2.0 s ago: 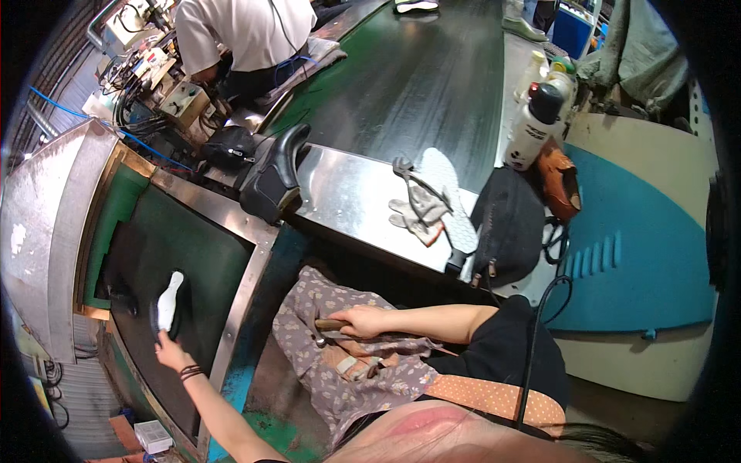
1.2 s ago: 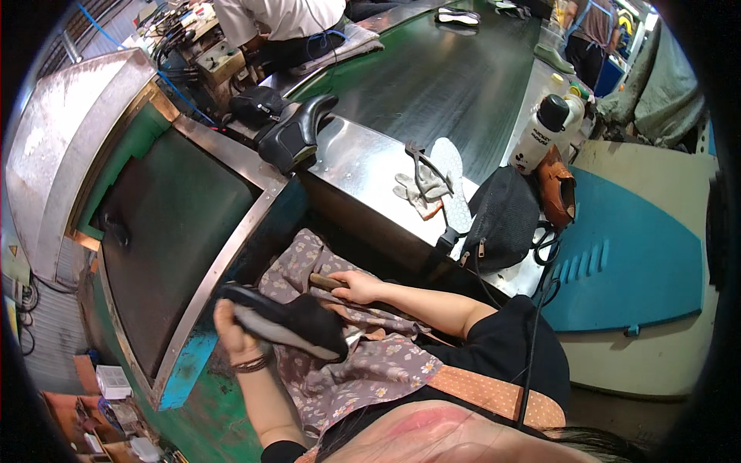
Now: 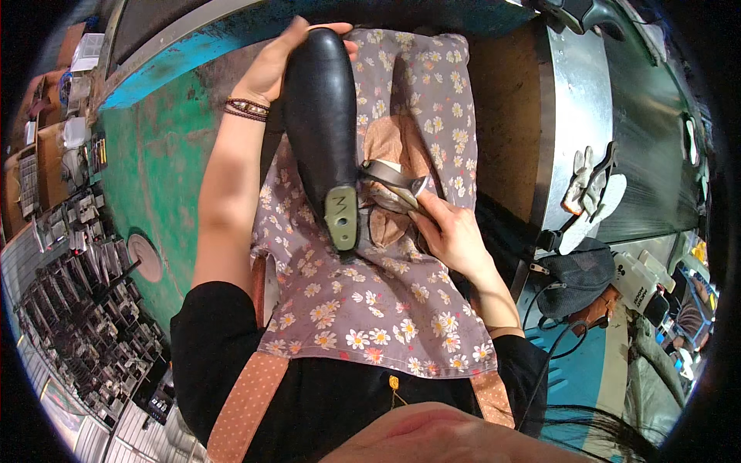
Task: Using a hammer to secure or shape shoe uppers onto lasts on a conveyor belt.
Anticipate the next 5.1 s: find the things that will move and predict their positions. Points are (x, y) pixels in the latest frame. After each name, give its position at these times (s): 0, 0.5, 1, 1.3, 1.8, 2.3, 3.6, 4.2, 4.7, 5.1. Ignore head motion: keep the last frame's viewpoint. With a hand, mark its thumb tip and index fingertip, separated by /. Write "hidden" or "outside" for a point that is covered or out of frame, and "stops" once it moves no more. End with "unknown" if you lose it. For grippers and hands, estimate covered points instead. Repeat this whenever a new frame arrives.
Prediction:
metal cobbler's hammer with wooden handle: (396, 184) (486, 147) (411, 186) (396, 184) (437, 180) (403, 201) (389, 92) (361, 100) (420, 110) (401, 116)
black leather ankle boot on a last: (324, 137) (347, 151) (347, 153) (346, 158) (329, 150) (329, 156) (337, 162) (340, 159) (349, 159) (354, 164)
left hand: (303, 20)/(348, 33) (383, 63)/(400, 59) (396, 74)/(405, 70) (397, 80)/(403, 74) (360, 59)/(373, 53) (350, 67)/(365, 64) (354, 53)/(367, 66) (349, 56)/(385, 68) (370, 64)/(389, 74) (385, 75)/(395, 87)
right hand: (417, 218)/(412, 184) (464, 206)/(478, 171) (432, 234)/(418, 196) (429, 230)/(407, 194) (437, 223)/(437, 188) (421, 247)/(411, 212) (404, 145)/(399, 109) (390, 150)/(374, 113) (431, 163)/(429, 125) (423, 170)/(413, 132)

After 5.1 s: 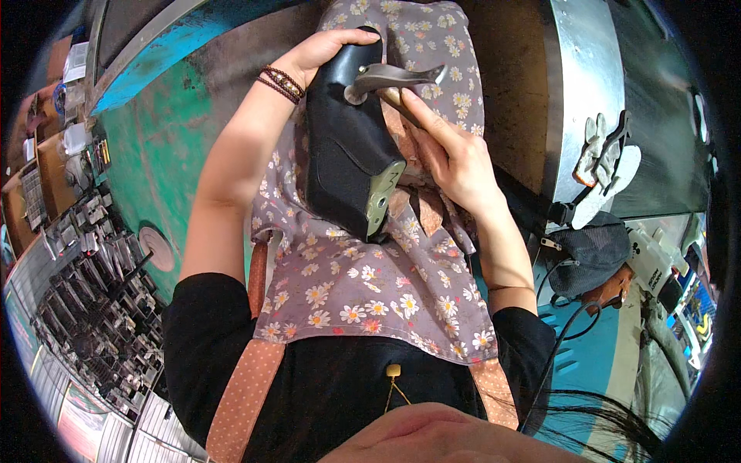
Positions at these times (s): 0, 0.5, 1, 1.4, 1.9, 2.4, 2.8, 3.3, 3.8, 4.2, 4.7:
metal cobbler's hammer with wooden handle: (391, 82) (368, 98) (448, 66) (439, 69) (527, 54) (416, 80) (403, 89) (459, 94) (433, 76) (468, 59) (535, 60)
black leather ankle boot on a last: (350, 137) (349, 134) (362, 72) (367, 78) (390, 44) (392, 44) (396, 45) (396, 40) (391, 45) stops
left hand: (375, 42)/(386, 53) (379, 28)/(384, 44) (280, 31)/(286, 42) (322, 104)/(322, 60) (368, 96)/(330, 55) (358, 105)/(332, 47) (362, 105)/(335, 45) (362, 111)/(338, 48) (360, 104)/(337, 49) stops
right hand: (420, 139)/(406, 98) (406, 150)/(383, 116) (448, 124)/(457, 84) (441, 123)/(448, 84) (502, 121)/(540, 85) (432, 137)/(423, 98) (422, 145)/(412, 105) (432, 144)/(434, 107) (437, 130)/(434, 94) (470, 113)/(473, 76) (503, 112)/(530, 83)

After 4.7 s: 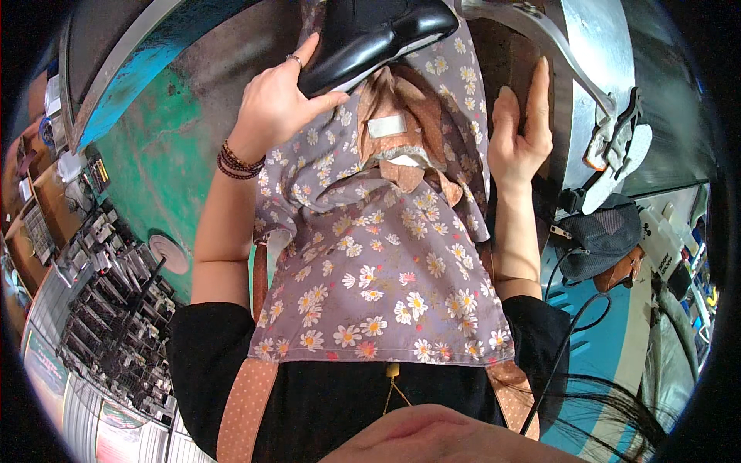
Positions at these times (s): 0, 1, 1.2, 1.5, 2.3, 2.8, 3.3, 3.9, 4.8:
metal cobbler's hammer with wooden handle: (533, 35) (568, 30) (601, 45) (363, 70) (337, 78) (361, 77) (449, 34) (496, 11) (502, 16)
left hand: (339, 99)/(311, 41) (339, 80)/(309, 24) (340, 99)/(311, 28) (337, 93)/(309, 39) (335, 89)/(312, 33) (324, 93)/(316, 30) (314, 83)/(313, 24) (308, 72)/(315, 17) (305, 74)/(316, 21)
right hand: (501, 95)/(530, 62) (506, 88)/(543, 51) (509, 98)/(562, 57) (418, 121)/(378, 75) (394, 120)/(353, 81) (395, 138)/(375, 77) (443, 88)/(443, 48) (504, 41)/(511, 2) (499, 41)/outside

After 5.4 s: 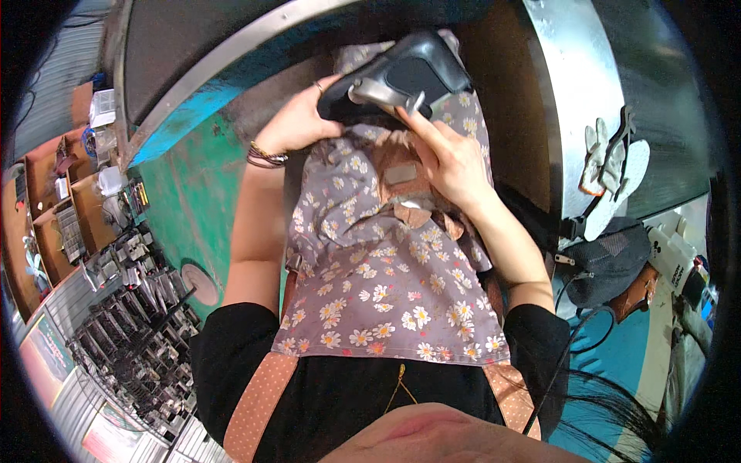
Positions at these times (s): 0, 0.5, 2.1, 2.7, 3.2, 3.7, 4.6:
metal cobbler's hammer with wooden handle: (382, 98) (358, 127) (439, 101) (407, 102) (415, 97) (439, 82) (452, 112)
black leather ankle boot on a last: (396, 79) (406, 88) outside hidden hidden hidden hidden
black leather ankle boot on a last: hidden hidden hidden hidden outside outside (382, 97)
left hand: (341, 128)/(348, 81) (334, 123)/(356, 97) (172, 12)/(205, 5) unknown
right hand: (418, 142)/(405, 113) (395, 179)/(381, 141) (448, 145)/(451, 111) (427, 146)/(426, 110) (424, 136)/(424, 113) (434, 113)/(441, 96) (451, 164)/(461, 128)

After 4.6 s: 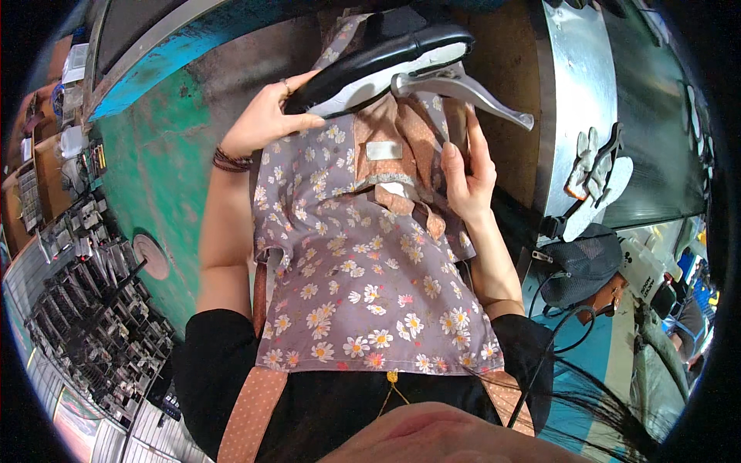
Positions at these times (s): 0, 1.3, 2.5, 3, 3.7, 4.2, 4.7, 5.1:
metal cobbler's hammer with wooden handle: (457, 93) (424, 101) (464, 112) (458, 76) (436, 95) (540, 78) (504, 77) (534, 104)
black leather ankle boot on a last: (380, 64) (412, 57) (414, 61) (407, 60) (425, 67) (419, 68) (414, 66) (379, 71)
left hand: (318, 112)/(324, 77) (367, 117)/(376, 45) (365, 123)/(378, 46) (363, 118)/(382, 43) (366, 121)/(392, 65) (372, 116)/(391, 53) (364, 121)/(386, 56) (312, 85)/(333, 50)
right hand: (446, 148)/(464, 112) (449, 151)/(442, 121) (448, 167)/(447, 134) (462, 132)/(465, 93) (458, 156)/(456, 117) (510, 143)/(538, 112) (493, 132)/(510, 101) (497, 147)/(533, 124)

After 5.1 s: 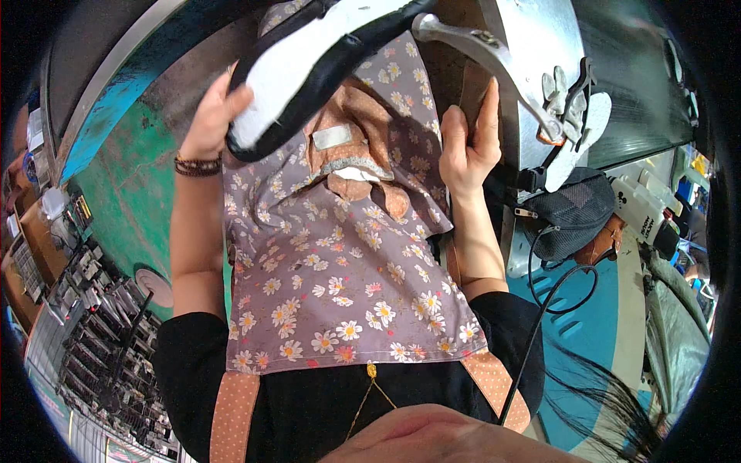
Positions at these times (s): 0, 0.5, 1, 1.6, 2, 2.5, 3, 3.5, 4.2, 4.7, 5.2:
metal cobbler's hammer with wooden handle: (480, 60) (555, 3) (340, 19) (350, 38) (389, 33) (375, 28) (426, 3) (455, 8) (459, 11) (465, 3) (324, 32)
black leather ankle boot on a last: (313, 64) (350, 48) (333, 60) (330, 56) (326, 56) (332, 52) (344, 48) (341, 47) (343, 48) (342, 50) (328, 58)
left hand: (249, 94)/(266, 55) (299, 94)/(287, 42) (299, 96)/(284, 47) (296, 91)/(284, 43) (298, 86)/(295, 33) (298, 83)/(300, 28) (291, 86)/(289, 35) (287, 87)/(270, 44) (283, 83)/(268, 42) (287, 89)/(274, 46) (292, 92)/(273, 50)
right hand: (450, 112)/(482, 81) (490, 65)/(555, 29) (356, 87)/(334, 39) (368, 101)/(349, 60) (390, 98)/(390, 55) (403, 90)/(390, 51) (423, 56)/(422, 12) (443, 54)/(458, 17) (449, 51)/(463, 18) (440, 55)/(459, 16) (354, 91)/(329, 44)

